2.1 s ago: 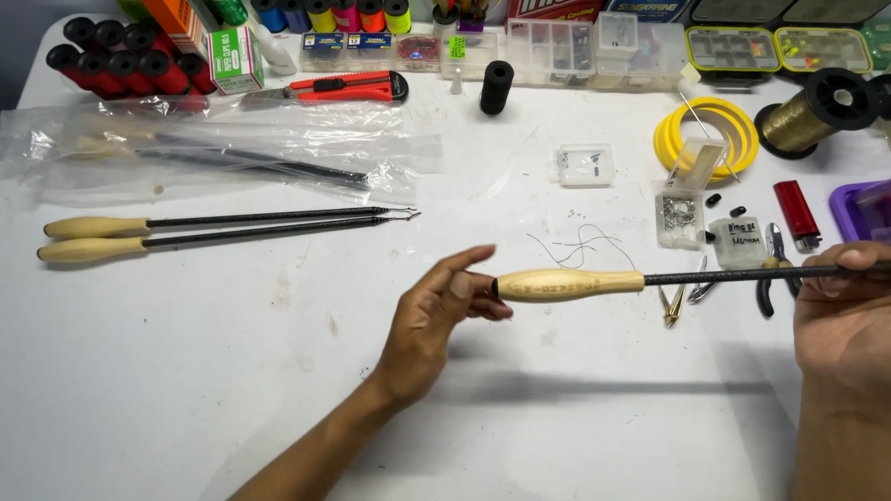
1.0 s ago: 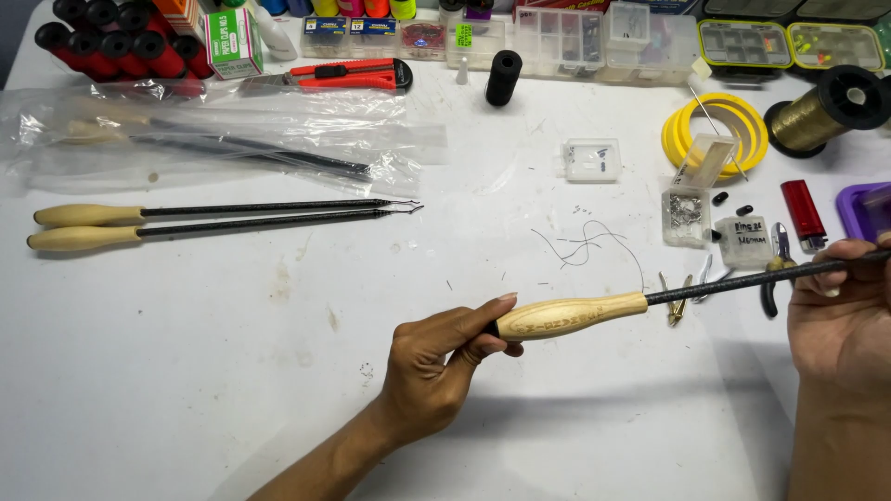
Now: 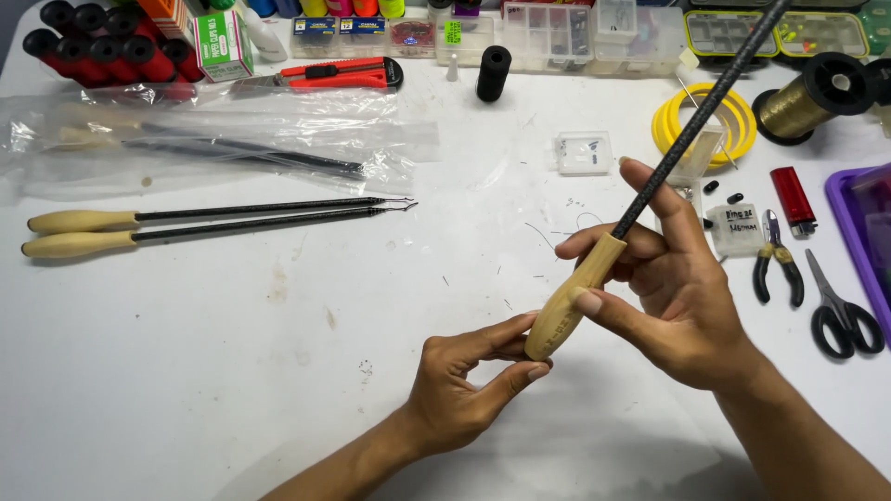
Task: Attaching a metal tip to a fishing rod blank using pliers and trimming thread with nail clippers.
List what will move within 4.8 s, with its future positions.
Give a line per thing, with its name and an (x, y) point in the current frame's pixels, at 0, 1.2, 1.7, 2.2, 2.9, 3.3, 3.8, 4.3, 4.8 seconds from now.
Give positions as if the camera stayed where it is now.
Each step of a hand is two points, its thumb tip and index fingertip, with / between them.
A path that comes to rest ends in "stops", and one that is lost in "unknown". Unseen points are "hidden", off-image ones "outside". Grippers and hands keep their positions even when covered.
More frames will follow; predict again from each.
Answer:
black fishing rod with wooden handle: (651, 188) (602, 188) (602, 186) (600, 186) (600, 189) (615, 192) (654, 189) (694, 198) (695, 201)
left hand: (540, 369)/(535, 312) (549, 401)/(532, 335) (550, 403)/(527, 328) (550, 403)/(527, 325) (542, 399)/(538, 368) (543, 394)/(531, 355) (533, 371)/(529, 339) (495, 348)/(517, 306) (490, 343)/(521, 311)
right hand: (586, 300)/(630, 167) (588, 282)/(575, 181) (585, 281)/(574, 187) (585, 282)/(572, 191) (581, 282)/(573, 200) (584, 286)/(589, 209) (647, 234)/(606, 204) (685, 205)/(684, 193) (691, 200)/(690, 187)

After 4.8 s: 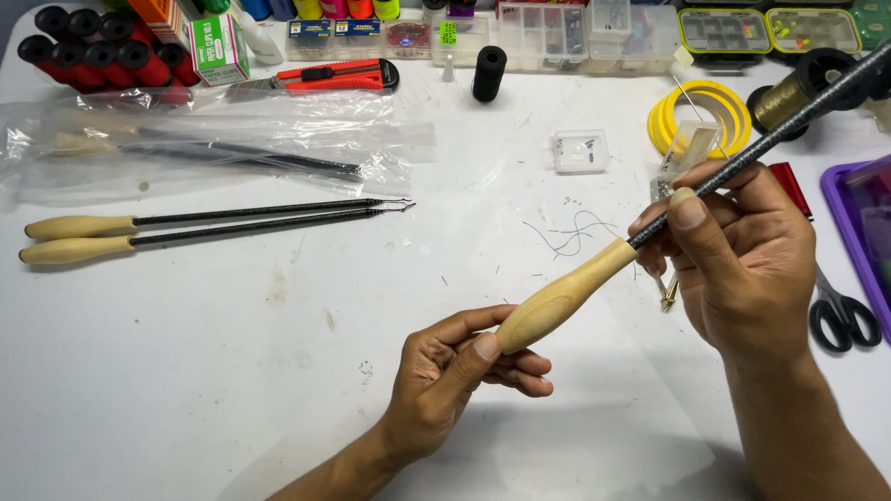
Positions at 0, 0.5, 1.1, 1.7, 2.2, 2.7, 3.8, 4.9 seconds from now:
black fishing rod with wooden handle: (693, 198) (700, 218) (637, 255) (549, 277) (545, 269) (547, 272) (551, 256) (549, 251)
left hand: (490, 343)/(521, 310) (474, 309)/(498, 281) (485, 304)/(487, 279) (589, 399)/(617, 393) (586, 404)/(620, 390) (613, 399)/(633, 392) (609, 372)/(632, 364) (612, 358)/(629, 356)
right hand: (689, 197)/(688, 184) outside/(825, 122) (618, 246)/(599, 230) (531, 269)/(522, 242) (551, 295)/(572, 281) (550, 290)/(569, 273) (564, 268)/(575, 255) (567, 266)/(571, 248)

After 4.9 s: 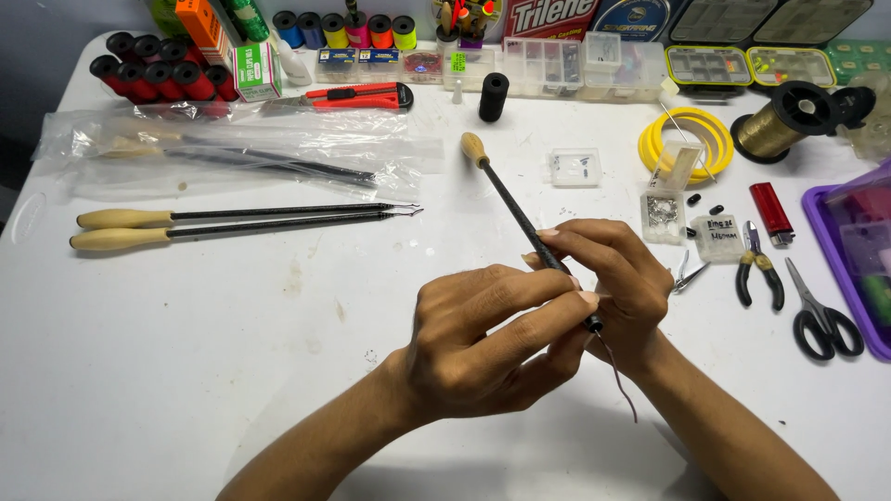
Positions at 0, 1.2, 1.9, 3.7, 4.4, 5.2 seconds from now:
black fishing rod with wooden handle: (529, 231) (524, 243) (525, 239) (507, 231) (454, 350) (453, 334)
left hand: (575, 310)/(586, 304) (565, 338)/(580, 328) (575, 325)/(584, 317) unknown
right hand: (549, 253)/(552, 234) (573, 215)/(586, 193) (556, 222)/(566, 200) (476, 246)/(467, 265) (441, 387)/(435, 386) (686, 281)/(693, 283)

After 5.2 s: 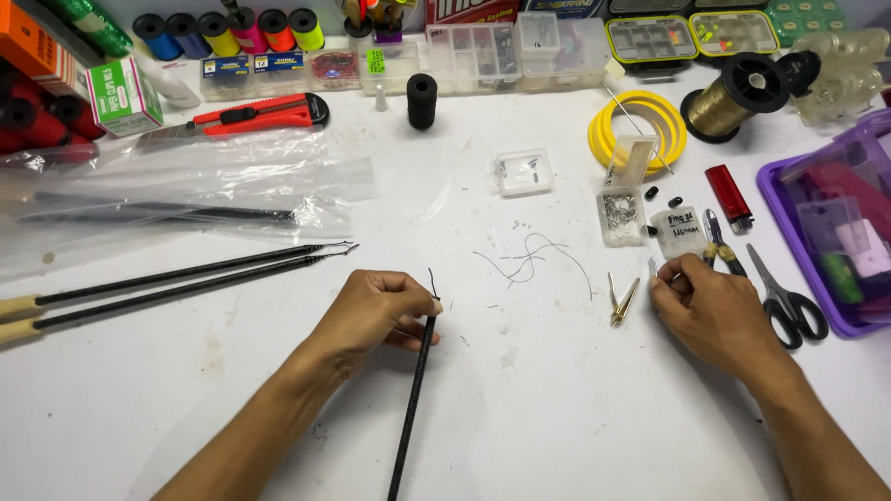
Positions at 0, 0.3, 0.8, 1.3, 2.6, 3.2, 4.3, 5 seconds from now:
black fishing rod with wooden handle: (412, 401) (427, 373) (424, 358) stops
silver nail clippers: (654, 273) (595, 278) (612, 258) (551, 203) (552, 214) stops
left hand: (438, 306)/(429, 317) (449, 293)/(442, 302) (444, 288)/(435, 295) (443, 289)/(445, 296) stops
right hand: (656, 286)/(662, 285) (602, 290)/(602, 290) (612, 263)/(618, 277) (558, 217)/(578, 192) (559, 236)/(578, 215) (562, 230)/(580, 210) stops

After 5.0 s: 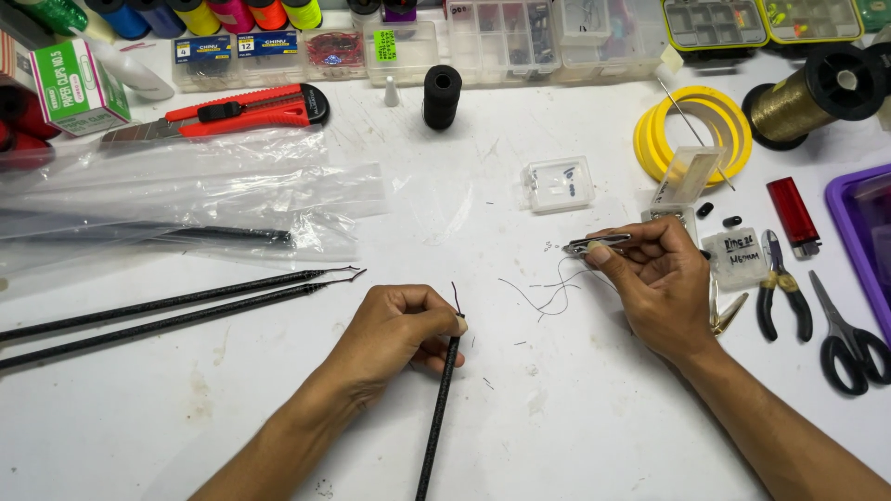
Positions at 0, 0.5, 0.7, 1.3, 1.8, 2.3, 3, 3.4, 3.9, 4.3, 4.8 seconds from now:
black fishing rod with wooden handle: (440, 404) (440, 405) (440, 404) (441, 401) (441, 401) (441, 401) (452, 447) outside outside stops
silver nail clippers: (596, 244) (614, 226) (616, 193) (597, 178) (595, 179) (595, 179) (633, 232) (718, 388) outside outside outside
left hand: (458, 326)/(462, 334) (460, 325)/(459, 334) (464, 326)/(451, 335) (458, 328)/(462, 335) (459, 329)/(461, 336) (459, 328)/(461, 335) (486, 355)/(475, 369) (540, 460)/(524, 476) outside outside outside
right hand: (602, 251)/(620, 233) (614, 234)/(639, 218) (609, 205)/(643, 194) (599, 188)/(620, 170) (595, 190)/(615, 172) (595, 189)/(615, 172) (624, 251)/(679, 236) (706, 419)/(792, 396) outside outside outside

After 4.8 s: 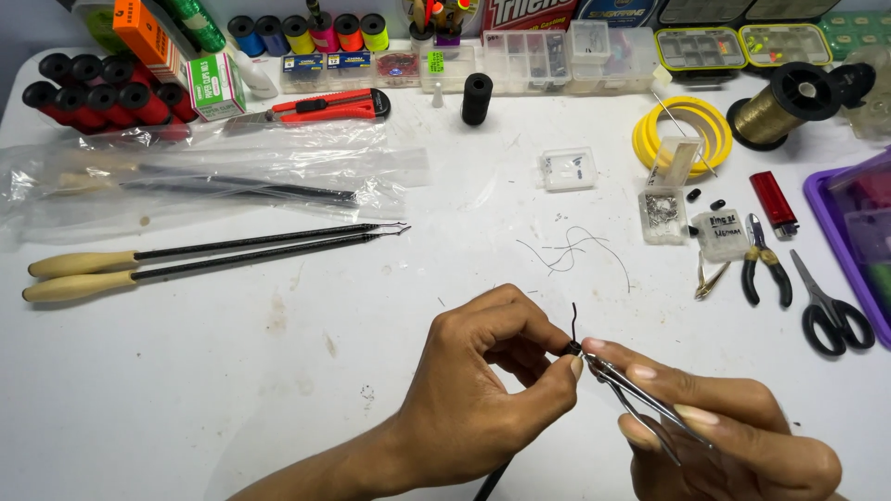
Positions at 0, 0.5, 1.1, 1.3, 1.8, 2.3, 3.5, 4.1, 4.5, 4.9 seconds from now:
silver nail clippers: (643, 399) (637, 399) (633, 397) (633, 397) (629, 396) (625, 398) (624, 396) (624, 396) (626, 398) (638, 398)
right hand: (632, 452)/(701, 432) (625, 450)/(682, 430) (619, 447)/(675, 426) (619, 448)/(670, 423) (623, 448)/(663, 410) (612, 438)/(639, 364) (617, 449)/(642, 370) (615, 441)/(644, 375) (615, 441)/(643, 375) (622, 447)/(688, 427)

